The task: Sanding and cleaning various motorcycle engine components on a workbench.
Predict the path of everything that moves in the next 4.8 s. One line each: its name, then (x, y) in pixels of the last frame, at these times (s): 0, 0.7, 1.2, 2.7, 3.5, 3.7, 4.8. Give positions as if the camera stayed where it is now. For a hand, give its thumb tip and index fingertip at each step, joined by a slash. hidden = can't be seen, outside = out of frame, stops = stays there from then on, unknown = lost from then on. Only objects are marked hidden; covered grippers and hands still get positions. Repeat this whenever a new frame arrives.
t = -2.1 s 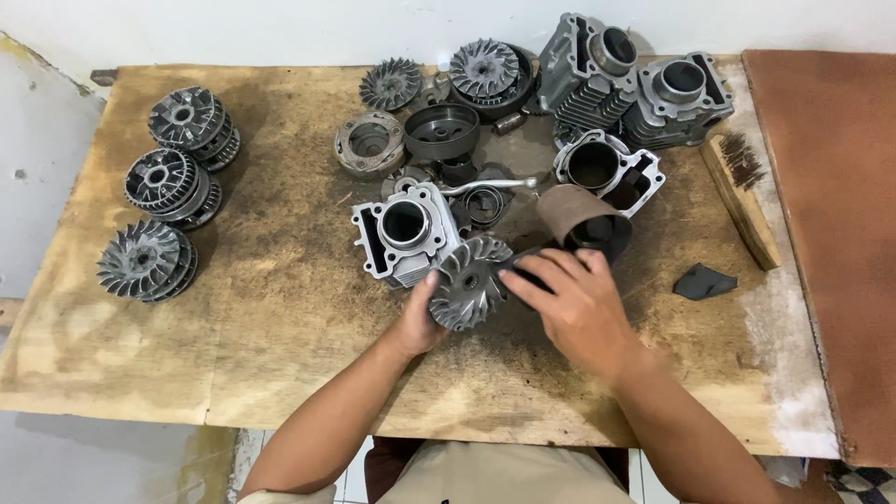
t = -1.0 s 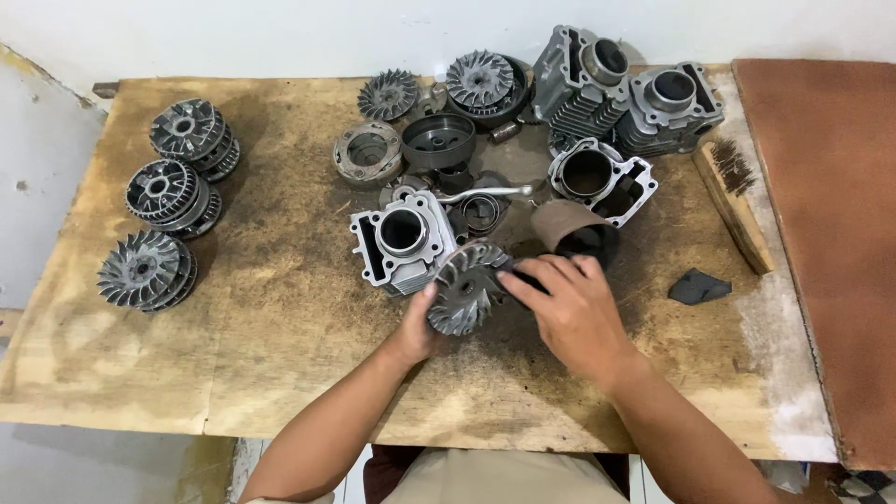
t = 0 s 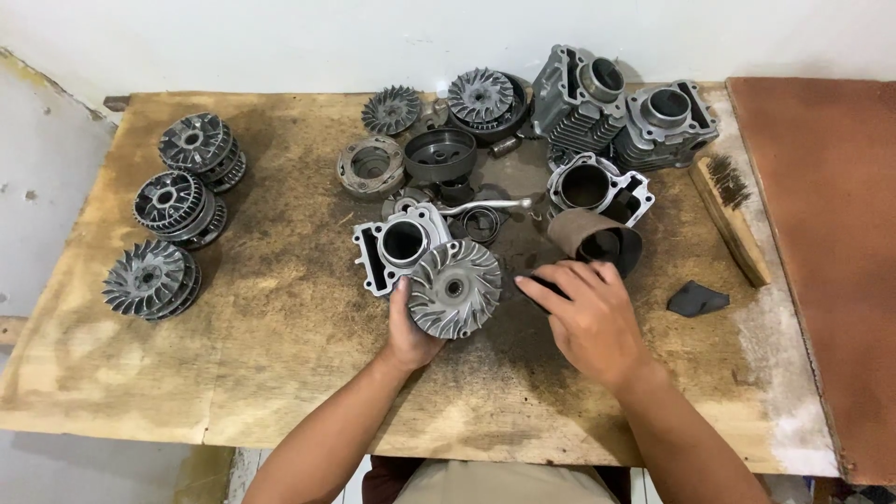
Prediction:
finned metal pulley disc: (455, 288) (471, 298) (451, 284) (448, 285) (431, 275) (432, 278) (458, 280)
curled roll of sandpaper: (587, 246) (558, 259) (566, 265) (572, 286) (575, 286) (571, 271) (575, 243)
left hand: (395, 269)/(445, 251) (429, 294)/(465, 278) (393, 274)/(438, 248) (389, 278)/(431, 249) (363, 276)/(412, 236) (376, 268)/(421, 232) (413, 281)/(446, 256)
right hand: (554, 296)/(519, 280) (528, 314)/(502, 296) (536, 315)/(511, 294) (533, 323)/(517, 305) (534, 322)/(521, 303) (541, 313)/(516, 294) (542, 288)/(504, 277)

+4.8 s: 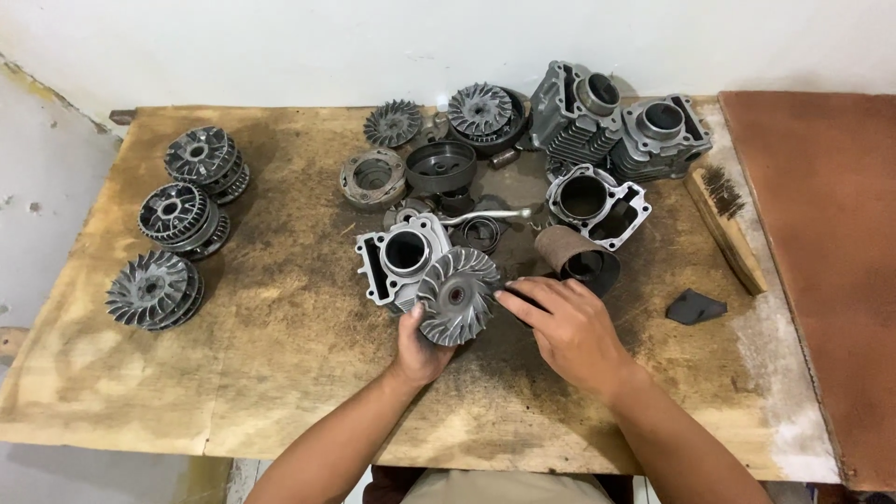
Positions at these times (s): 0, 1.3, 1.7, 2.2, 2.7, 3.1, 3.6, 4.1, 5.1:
curled roll of sandpaper: (571, 259) (568, 270) (564, 274) (575, 278) (569, 279) (569, 283) (556, 282) (574, 283) (551, 289)
left hand: (412, 296)/(445, 272) (420, 307)/(458, 283) (420, 300)/(457, 280) (422, 299)/(457, 274) (402, 292)/(440, 269) (413, 295)/(449, 274) (413, 284)/(455, 266) (388, 298)/(421, 267) (398, 299)/(434, 267)
right hand: (540, 304)/(502, 293) (529, 312)/(504, 296) (533, 306)/(508, 291) (537, 315)/(517, 300) (528, 317)/(505, 302) (523, 316)/(502, 300) (518, 311)/(498, 298) (523, 316)/(513, 305) (515, 323)/(507, 310)

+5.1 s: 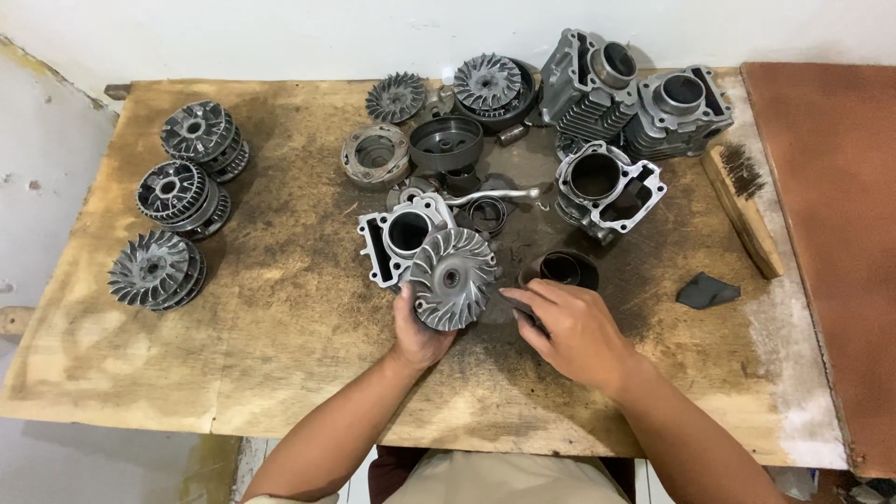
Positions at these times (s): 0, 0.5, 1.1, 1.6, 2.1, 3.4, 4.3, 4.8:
finned metal pulley disc: (452, 279) (448, 281) (466, 293) (440, 278) (444, 286) (448, 286) (447, 278) (442, 295)
curled roll of sandpaper: (559, 273) (555, 276) (548, 277) (546, 281) (531, 288) (502, 277) (498, 271) (494, 281)
left hand: (400, 282)/(437, 249) (396, 280)/(435, 224) (440, 310)/(452, 237) (369, 277)/(411, 225) (405, 299)/(422, 229) (400, 238)/(467, 240) (390, 270)/(419, 251) (412, 245)/(473, 238)
right hand: (521, 308)/(512, 294) (516, 319)/(509, 301) (511, 309)/(502, 290) (511, 323)/(503, 304) (500, 333)/(490, 314) (478, 367)/(453, 355) (478, 359)/(442, 338) (483, 360)/(442, 339)

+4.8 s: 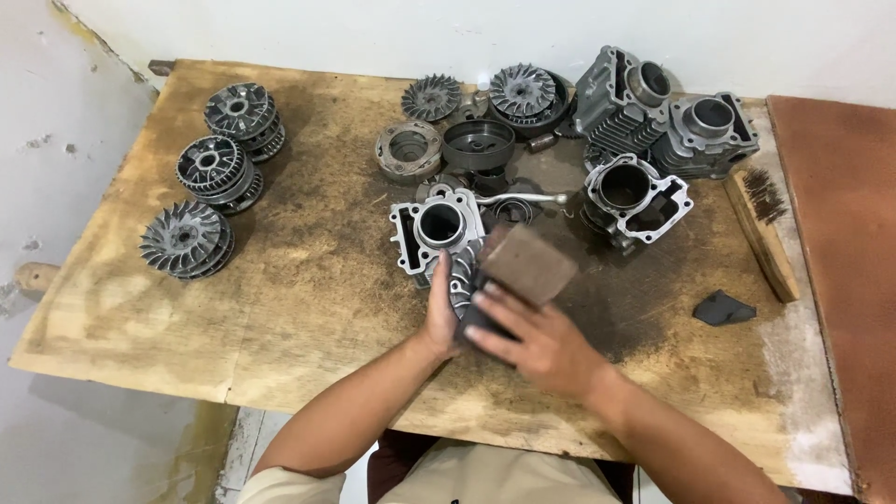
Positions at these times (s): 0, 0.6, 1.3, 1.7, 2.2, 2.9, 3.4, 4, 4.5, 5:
finned metal pulley disc: (469, 284) (472, 285) (500, 335) (499, 317) (501, 318) (505, 302) stops
curled roll of sandpaper: (522, 274) (510, 272) (534, 268) (562, 251) (564, 266) (593, 249) (582, 247) (593, 252) stops
left hand: (446, 232)/(503, 233) (465, 235)/(524, 259) (484, 238)/(544, 251) (475, 265)/(523, 267) (479, 272)/(519, 268) (479, 271)/(521, 268) (474, 270)/(517, 264) (476, 268)/(518, 260) (474, 257)/(526, 254) (477, 265)/(520, 260)
right hand: (505, 350)/(466, 327) (508, 340)/(471, 330) (518, 314)/(475, 306) (534, 308)/(491, 296) (536, 302)/(493, 288) (556, 288)/(512, 273) (544, 294)/(493, 280) (553, 294)/(499, 279) (550, 286)/(506, 264) (542, 297)/(494, 285)

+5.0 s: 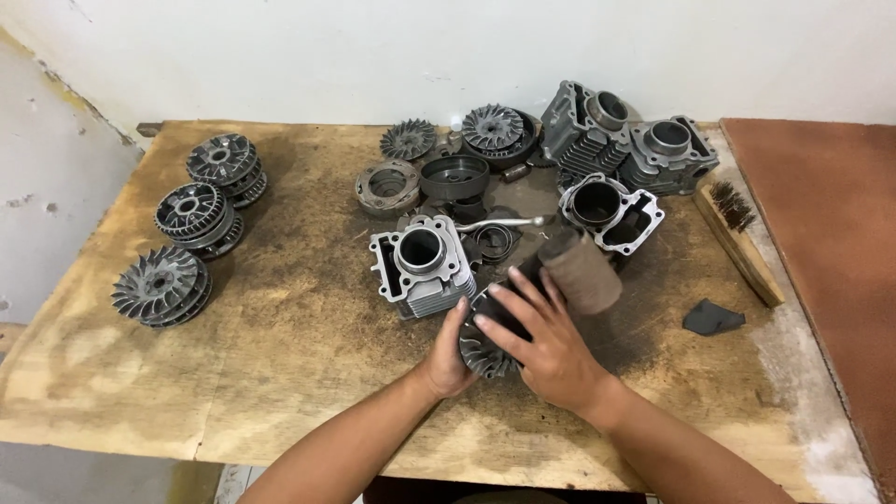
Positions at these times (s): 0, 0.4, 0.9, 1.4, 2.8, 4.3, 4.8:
finned metal pulley disc: (489, 340) (490, 328) (492, 321) (488, 332) (476, 320) (460, 293) (451, 286)
curled roll of sandpaper: (567, 277) (569, 277) (593, 262) (581, 267) (569, 264) (552, 267) (532, 288)
left hand: (459, 303)/(502, 295) (450, 290)/(504, 279) (445, 297)/(490, 284) (463, 313)/(498, 290) (440, 288)/(487, 284) (402, 263)/(456, 249) (390, 265)/(441, 245)
right hand: (525, 328)/(475, 318) (524, 314)/(487, 290) (543, 305)/(515, 278) (526, 314)/(496, 294) (530, 318)/(481, 316) (524, 315)/(487, 315) (520, 334)/(473, 336)

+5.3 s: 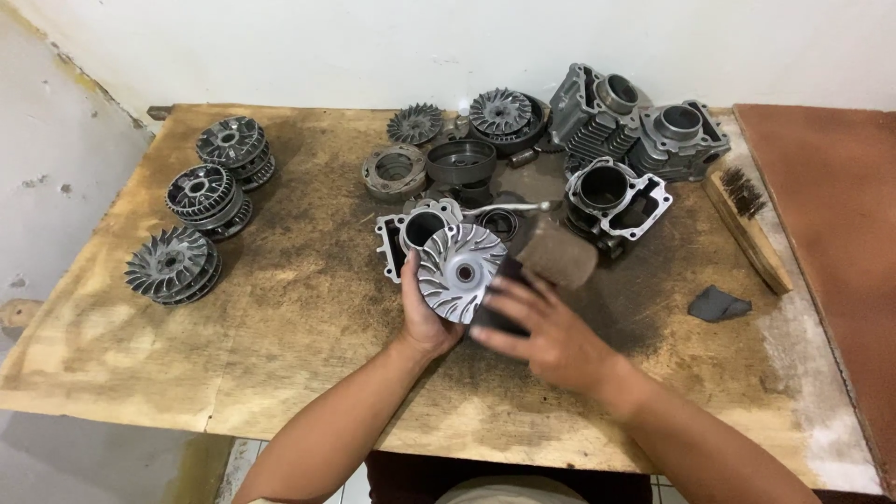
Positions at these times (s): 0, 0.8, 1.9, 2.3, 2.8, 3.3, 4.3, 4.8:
finned metal pulley disc: (463, 273) (466, 279) (474, 295) (488, 328) (498, 303) (500, 301) (499, 300) (495, 309)
curled roll of sandpaper: (542, 267) (522, 293) (525, 284) (543, 283) (619, 229) (609, 232) (590, 247) (592, 248)
left hand: (405, 253)/(452, 237) (429, 254)/(477, 254) (457, 271)/(513, 278) (467, 277)/(514, 271) (447, 265)/(499, 258) (453, 270)/(500, 268) (505, 352)/(527, 271) (506, 355)/(526, 276)
right hand: (513, 332)/(471, 330) (495, 346)/(459, 336) (504, 351)/(457, 357) (521, 320)/(469, 320) (558, 272)/(531, 252) (558, 276)/(527, 256) (540, 309)/(511, 297) (535, 308)/(508, 294)

